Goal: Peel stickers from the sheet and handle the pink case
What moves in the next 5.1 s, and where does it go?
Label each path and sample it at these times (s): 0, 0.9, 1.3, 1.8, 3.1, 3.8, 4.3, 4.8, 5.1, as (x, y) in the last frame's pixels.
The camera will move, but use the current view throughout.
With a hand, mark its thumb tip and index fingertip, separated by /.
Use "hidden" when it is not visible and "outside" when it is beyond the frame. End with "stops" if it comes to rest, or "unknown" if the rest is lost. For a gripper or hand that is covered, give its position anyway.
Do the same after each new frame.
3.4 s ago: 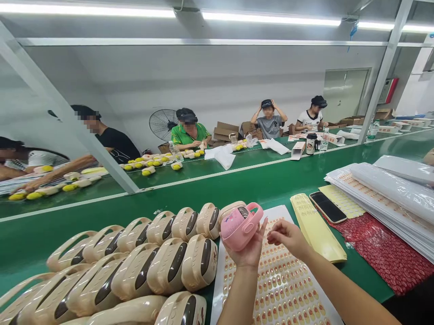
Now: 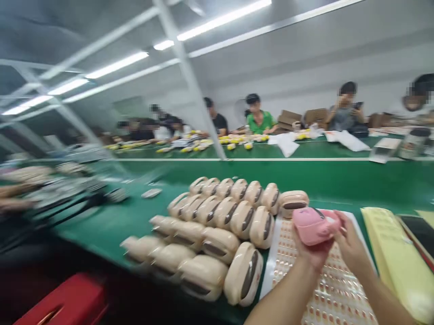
pink case with handle: (315, 226) (321, 227) (322, 230) (328, 233) stops
left hand: (294, 219)/(316, 216) (292, 223)/(321, 210) (294, 224)/(325, 215) (329, 258)/(317, 214) (330, 252)/(318, 214) (333, 249)/(320, 213) stops

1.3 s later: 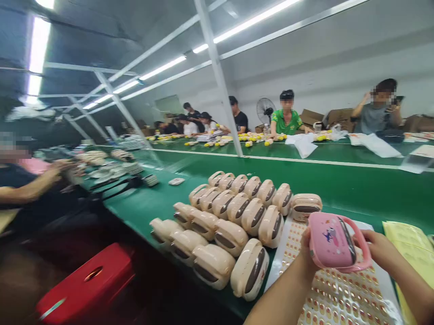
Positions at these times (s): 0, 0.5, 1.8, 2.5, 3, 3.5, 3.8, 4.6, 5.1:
pink case with handle: (336, 242) (343, 246) (341, 245) (343, 244) (342, 241) (345, 243) (344, 245) (342, 244) (350, 253)
left hand: (305, 230)/(341, 227) (342, 275)/(332, 223) (344, 269)/(333, 224) (348, 266)/(335, 223) (348, 264)/(334, 222) (349, 266)/(337, 224) (347, 266)/(336, 225) (347, 265)/(332, 223) (354, 278)/(342, 232)
right hand: (347, 236)/(349, 243) (352, 231)/(352, 235) (345, 246)/(339, 225) (349, 240)/(342, 233) (362, 220)/(348, 218) (350, 231)/(349, 232) (345, 237)/(345, 237) (345, 234)/(340, 233) (346, 246)/(334, 217)

